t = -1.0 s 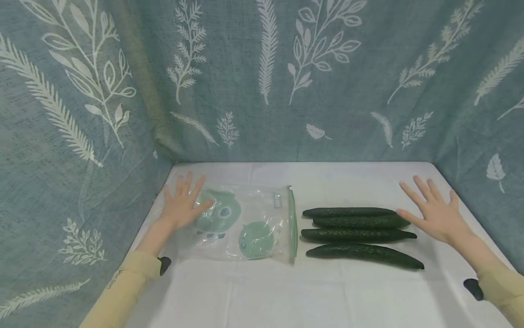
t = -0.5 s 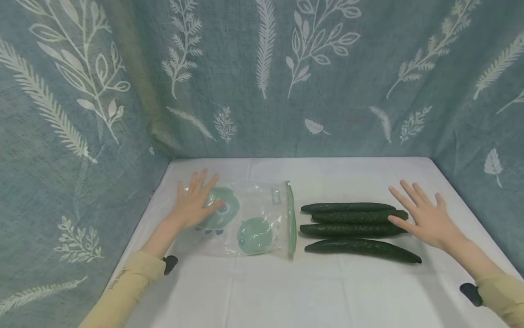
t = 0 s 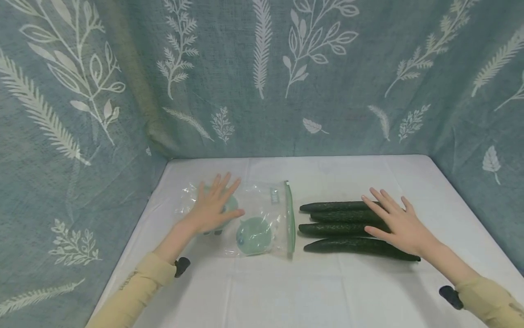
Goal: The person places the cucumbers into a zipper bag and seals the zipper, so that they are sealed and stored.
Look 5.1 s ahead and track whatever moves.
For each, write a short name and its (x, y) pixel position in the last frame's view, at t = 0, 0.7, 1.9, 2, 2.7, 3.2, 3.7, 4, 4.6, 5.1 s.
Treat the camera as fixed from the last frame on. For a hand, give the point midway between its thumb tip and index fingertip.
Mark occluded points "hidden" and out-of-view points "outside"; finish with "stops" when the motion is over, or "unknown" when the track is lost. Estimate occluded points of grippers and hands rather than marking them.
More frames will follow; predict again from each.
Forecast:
right hand: (351, 212) (307, 233) (281, 243) (278, 243) (276, 246) stops

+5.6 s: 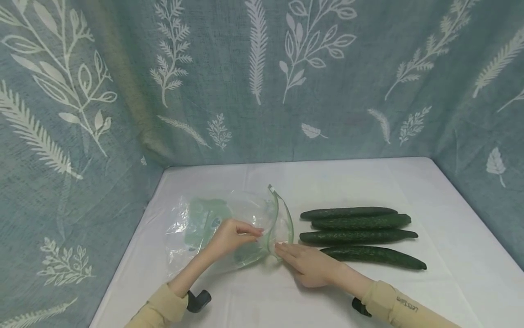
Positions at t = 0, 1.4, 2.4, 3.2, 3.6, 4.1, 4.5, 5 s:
right hand: (272, 254) (297, 219) (374, 244) (375, 255) (375, 255) (374, 254) (375, 254) (377, 251)

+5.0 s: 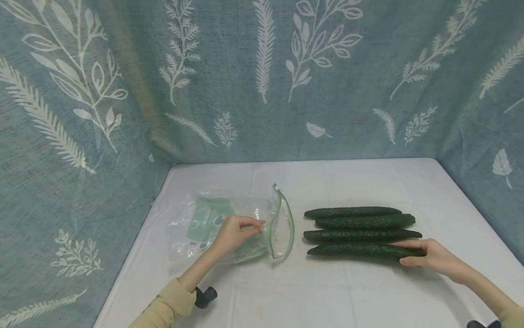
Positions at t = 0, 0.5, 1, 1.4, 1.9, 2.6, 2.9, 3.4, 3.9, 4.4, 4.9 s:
curved dark green cucumber: (368, 251) (363, 240) (349, 236) (336, 236) (317, 234) (297, 237) (288, 237) (273, 235) (264, 237) (253, 237) (246, 237)
left hand: (254, 227) (255, 225) (256, 227) (257, 227) (259, 226) (261, 226) stops
right hand: (381, 249) (376, 240) (362, 235) (349, 236) (333, 232) (314, 235) (305, 234) (293, 232) (278, 234) (268, 233) (258, 235)

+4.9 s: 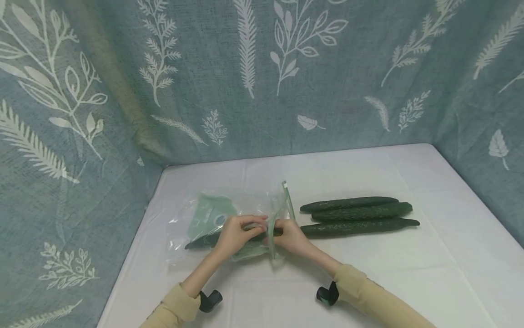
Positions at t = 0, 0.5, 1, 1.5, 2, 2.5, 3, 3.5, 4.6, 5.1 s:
right hand: (252, 233) (251, 238) (250, 239) (252, 236) (254, 239) (258, 231) (268, 229) (283, 227) (326, 217) (352, 214)

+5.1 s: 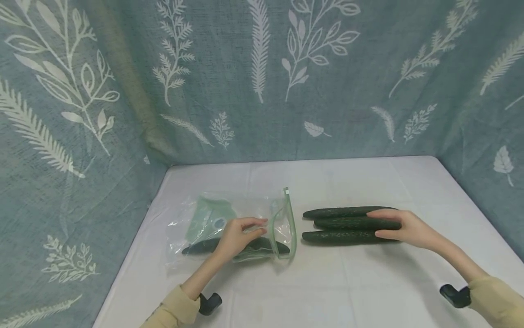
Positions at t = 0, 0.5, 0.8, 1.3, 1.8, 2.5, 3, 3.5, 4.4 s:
straight dark green cucumber: (361, 237) (361, 237) (361, 237) (362, 237) (363, 240) (365, 245) (365, 245) (364, 241) (342, 231)
right hand: (357, 222) (372, 222) (375, 227) (374, 233) (374, 237) (377, 241) (379, 240) (378, 238) (356, 230)

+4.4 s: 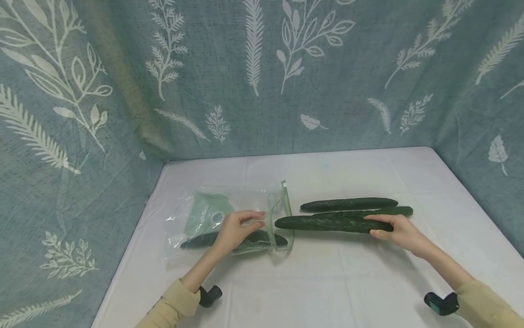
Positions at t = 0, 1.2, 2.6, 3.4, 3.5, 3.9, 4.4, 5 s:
straight dark green cucumber: (338, 223) (308, 218) (271, 218) (255, 220) (255, 220) (246, 220) (237, 222) (235, 220)
right hand: (352, 222) (326, 216) (287, 215) (271, 216) (271, 216) (263, 214) (255, 219) (255, 219)

